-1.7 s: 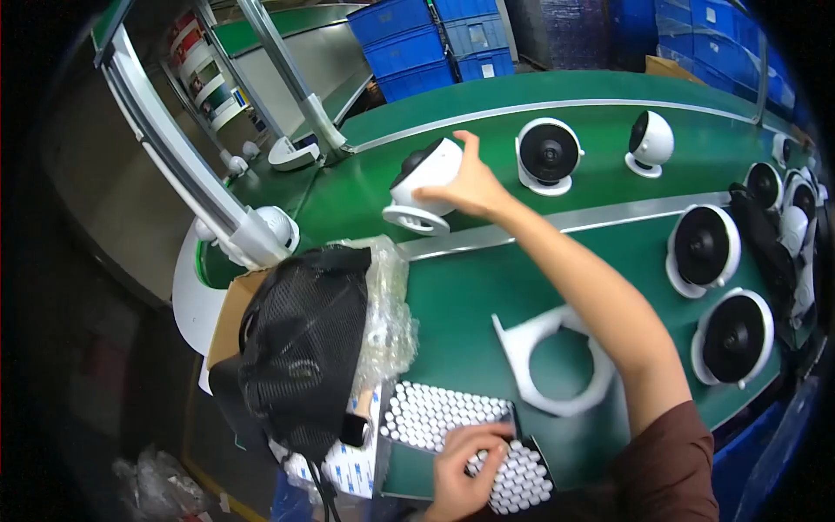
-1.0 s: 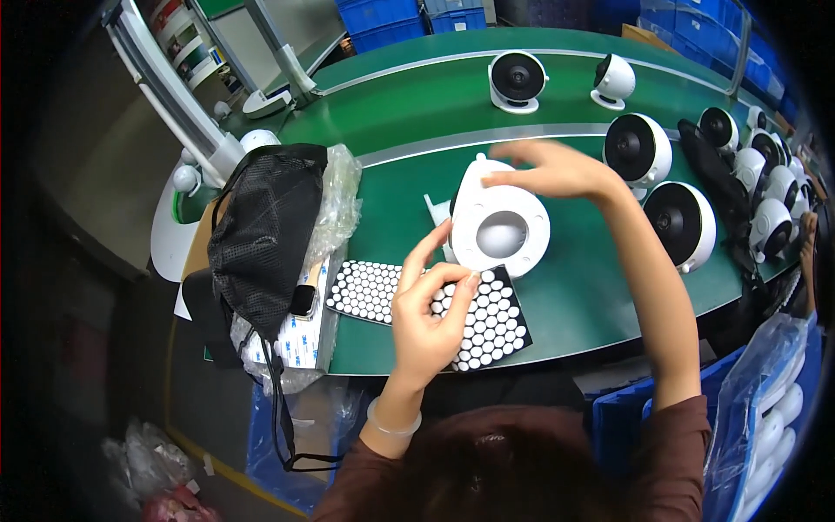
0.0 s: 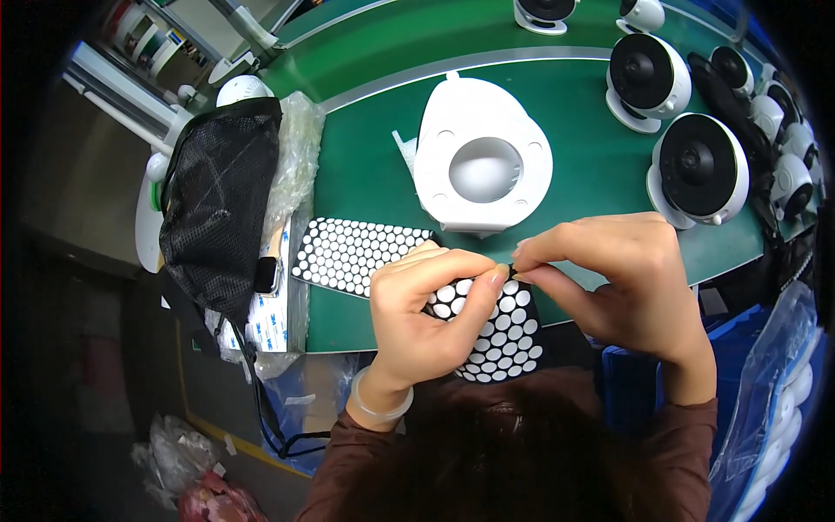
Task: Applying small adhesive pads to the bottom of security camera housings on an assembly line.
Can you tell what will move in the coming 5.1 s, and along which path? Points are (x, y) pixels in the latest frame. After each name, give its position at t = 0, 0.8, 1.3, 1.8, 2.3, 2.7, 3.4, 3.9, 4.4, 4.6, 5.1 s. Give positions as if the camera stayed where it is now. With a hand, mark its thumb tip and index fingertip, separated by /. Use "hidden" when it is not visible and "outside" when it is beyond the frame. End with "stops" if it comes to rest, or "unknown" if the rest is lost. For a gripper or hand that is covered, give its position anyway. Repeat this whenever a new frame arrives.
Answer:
black sheet of white adhesive dots: (437, 290) (420, 275) (413, 268) (411, 269) (415, 269) (415, 270) (495, 280) (485, 305) (504, 351) (486, 372) (460, 346)
small black adhesive pad: (513, 270) (492, 218) (446, 205) (441, 208) (444, 206) (448, 207) (439, 202) stops
left hand: (492, 276)/(493, 272) (457, 254)/(452, 250) (457, 233)/(453, 229) (456, 233)/(453, 229) (457, 236)/(454, 231) (459, 236)/(454, 233) (402, 302)/(367, 240) (395, 370)/(370, 278) (404, 308)/(412, 294) (430, 339)/(432, 331) (443, 318)/(431, 279)
right hand: (535, 274)/(541, 263) (520, 215)/(520, 207) (475, 199)/(480, 193) (474, 203)/(475, 193) (475, 203)/(479, 195) (478, 197)/(488, 178) (641, 241)/(652, 213) (531, 340)/(503, 248) (568, 394)/(572, 346) (543, 382)/(536, 326) (495, 331)/(488, 317)

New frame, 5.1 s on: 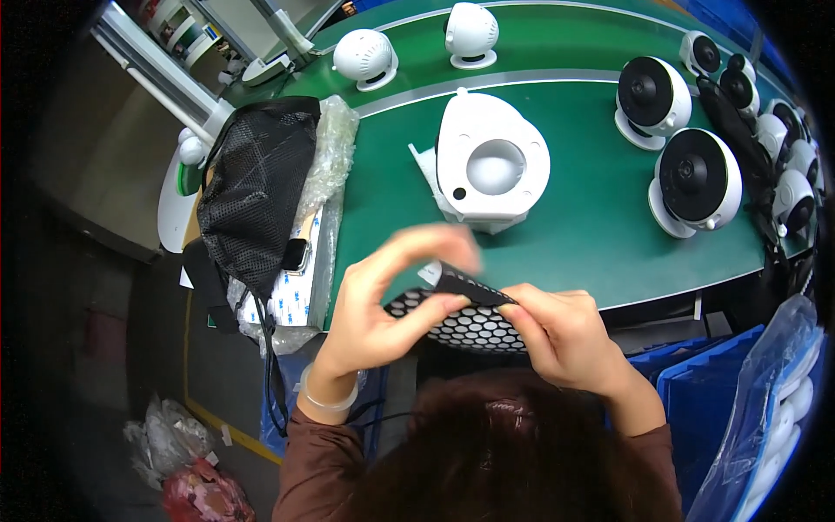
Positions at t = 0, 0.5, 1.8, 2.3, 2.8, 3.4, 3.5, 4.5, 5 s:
black sheet of white adhesive dots: (472, 320) (512, 323) (497, 309) (493, 303) (485, 303) (504, 291) (503, 291) (499, 300) (487, 303)
small black adhesive pad: hidden hidden hidden hidden (488, 266) (546, 206) (543, 205) (536, 201) (536, 201)
left hand: (459, 292)/(451, 255) (448, 252)/(452, 246) (469, 261)/(474, 254) (467, 262)/(471, 256) (464, 273)/(470, 263) (467, 233)/(469, 227) (466, 233)/(469, 226) (451, 250)/(455, 238) (454, 264)/(456, 250)
right hand: (504, 311)/(498, 298) (545, 312)/(539, 295) (506, 259)/(513, 248) (497, 255)/(506, 242) (508, 274)/(506, 259) (561, 201)/(561, 195) (557, 202)/(558, 196) (559, 208)/(577, 198) (502, 278)/(504, 258)

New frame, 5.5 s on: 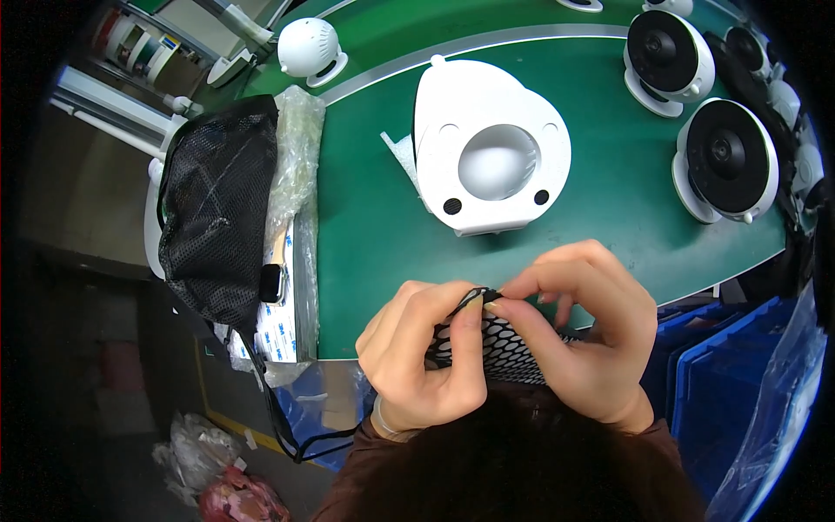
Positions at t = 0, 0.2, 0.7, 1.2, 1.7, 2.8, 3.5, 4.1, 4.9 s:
black sheet of white adhesive dots: (502, 347) (499, 347) (494, 342) (489, 336) (496, 318) (470, 342) (471, 347) (478, 339) (496, 314)
small black adhesive pad: hidden hidden (483, 288) (487, 318) (467, 149) (451, 145) stops
left hand: (462, 297)/(467, 288) (457, 293)/(460, 284) (454, 292)/(455, 281) (449, 272)/(444, 260) (469, 238)/(460, 223) (436, 297)/(426, 281) (434, 299)/(428, 286) (434, 295)/(427, 285) (438, 247)/(427, 228)
right hand: (508, 305)/(521, 292) (509, 304)/(518, 295) (500, 303)/(501, 283) (511, 305)/(512, 292) (493, 143)/(495, 130) (489, 310)/(498, 290) (487, 306)/(498, 294) (497, 302)/(507, 289) (587, 162)/(590, 150)

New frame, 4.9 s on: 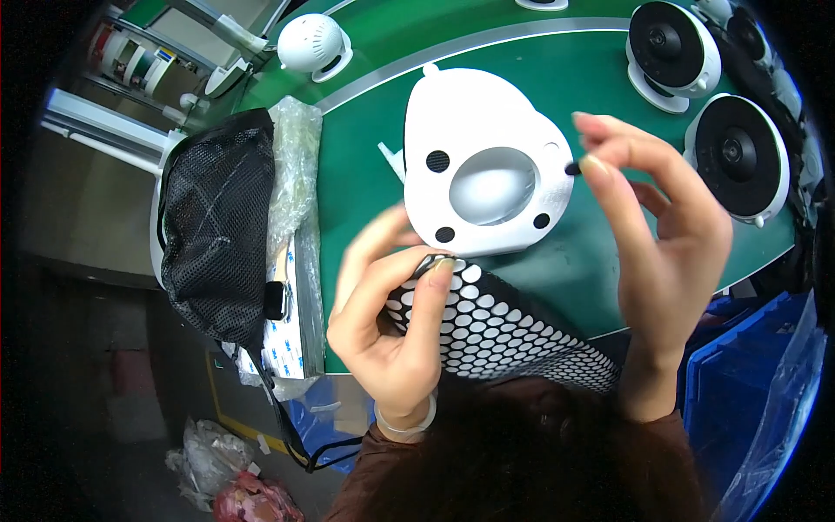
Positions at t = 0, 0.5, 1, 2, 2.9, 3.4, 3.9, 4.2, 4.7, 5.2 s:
white round camera housing: (485, 163) (480, 162) (441, 158) (322, 44) outside stops
white round camera housing: (313, 46) (313, 46) (313, 46) (313, 46) outside (481, 158) (469, 167) stops
black sheet of white adhesive dots: (498, 333) (497, 332) (491, 344) (418, 342) (464, 356) (510, 355) (487, 350) (487, 361) (482, 365) (476, 365)
small black adhesive pad: (573, 168) (551, 160) hidden hidden hidden hidden hidden hidden hidden hidden
left hand: (438, 265)/(426, 247) (443, 259)/(428, 240) (408, 285)/(398, 268) (387, 328)/(382, 315) (399, 281)/(390, 269) (451, 259)/(445, 245) (446, 301)/(442, 290) (459, 310)/(452, 299) (458, 311)/(446, 299) (437, 306)/(429, 303)
right hand: (591, 174)/(593, 160) (566, 152)/(571, 149) (472, 219)/(426, 183) (365, 79)/(366, 78) outside (435, 94)/(434, 96) (494, 324)/(497, 305) (503, 315)/(514, 302) (510, 319)/(517, 314) (494, 317)/(499, 312)

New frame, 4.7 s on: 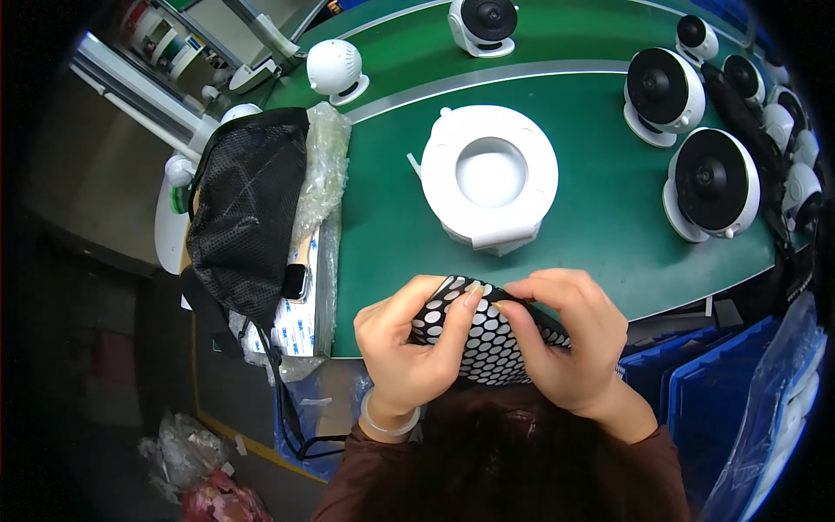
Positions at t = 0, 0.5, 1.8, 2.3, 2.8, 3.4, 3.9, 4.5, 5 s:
white round camera housing: (489, 175) (489, 175) (489, 175) (488, 167) (489, 170) (484, 171) (481, 170) (472, 172) (478, 176)
black sheet of white adhesive dots: (488, 339) (482, 340) (523, 337) (504, 320) (500, 317) (504, 318) (508, 318) (499, 316) (500, 318)
small black adhesive pad: hidden hidden (547, 179) (467, 223) (470, 225) (468, 227) stops
left hand: (469, 292)/(461, 281) (452, 287)/(446, 284) (463, 268)/(456, 254) (482, 257)/(474, 243) (481, 261)/(473, 243) (482, 264)/(475, 249) (478, 263)/(471, 251) (477, 262)/(468, 249) (472, 265)/(462, 252)
right hand: (512, 303)/(520, 293) (499, 300)/(505, 292) (567, 188)/(576, 175) (498, 217)/(497, 204) (497, 220)/(498, 209) (491, 224)/(499, 212) (491, 228)/(503, 216) stops

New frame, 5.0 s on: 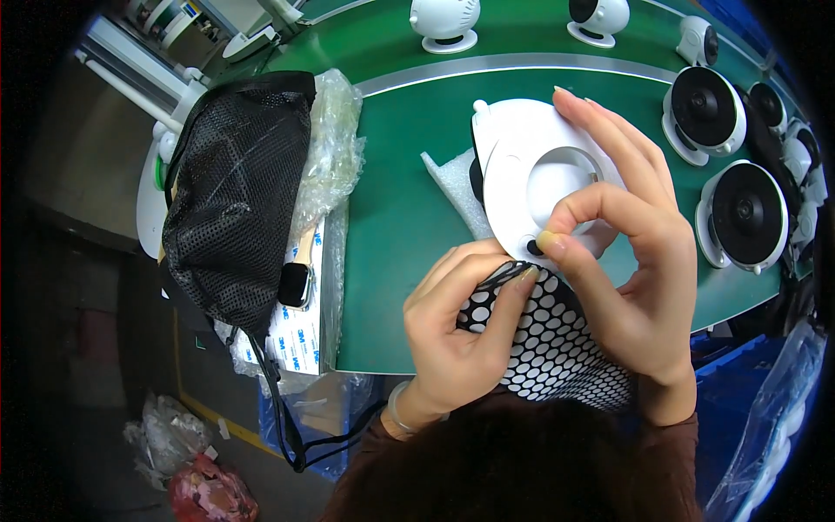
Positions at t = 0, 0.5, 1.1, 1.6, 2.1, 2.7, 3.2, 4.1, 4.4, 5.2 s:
white round camera housing: (445, 21) (445, 21) (496, 16) hidden (741, 106) (753, 112) stops
black sheet of white adhesive dots: (548, 342) (552, 334) (532, 358) (562, 356) (568, 356) (530, 367) (531, 376) (535, 373) (537, 374) (530, 358)
small black adhesive pad: (535, 247) (515, 231) stops
left hand: (516, 279)/(509, 264) (511, 268)/(502, 256) (473, 309)/(466, 288) (466, 279)/(455, 271) (481, 287)/(472, 274) (502, 322)/(492, 307) (503, 325)/(490, 318) (509, 324)/(503, 316) unknown
right hand: (553, 242)/(566, 235) (603, 151)/(620, 120) outside unknown

